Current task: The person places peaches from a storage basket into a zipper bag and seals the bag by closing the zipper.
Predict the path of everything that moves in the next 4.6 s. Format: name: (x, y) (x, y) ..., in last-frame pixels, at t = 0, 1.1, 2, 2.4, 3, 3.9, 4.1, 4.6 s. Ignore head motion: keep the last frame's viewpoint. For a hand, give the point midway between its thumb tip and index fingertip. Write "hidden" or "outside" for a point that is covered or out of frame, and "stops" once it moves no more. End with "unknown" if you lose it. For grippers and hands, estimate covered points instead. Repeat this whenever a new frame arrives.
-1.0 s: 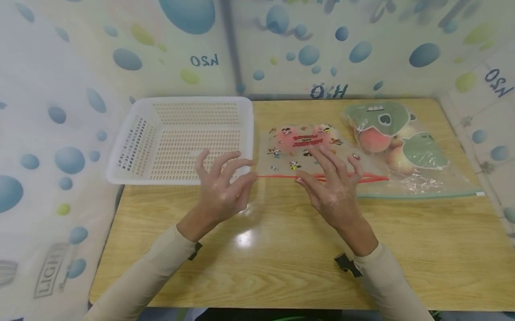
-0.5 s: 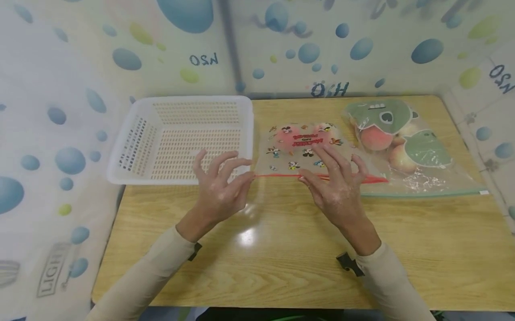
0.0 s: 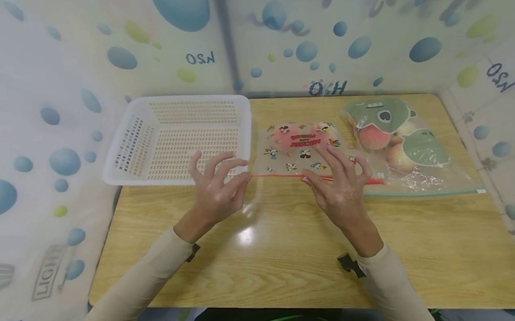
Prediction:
right hand: (300, 173) (313, 176) (329, 180) (337, 181) (345, 182) (355, 182) (357, 182) (361, 183)

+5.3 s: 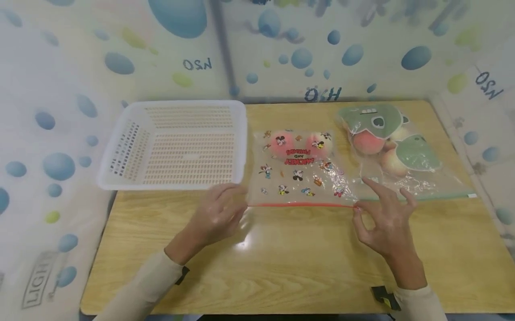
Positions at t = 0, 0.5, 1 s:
cartoon-printed red-zipper bag with peaches: (299, 166) (297, 180) hidden
left hand: (240, 208) (253, 228) unknown
right hand: (355, 208) (332, 217) unknown

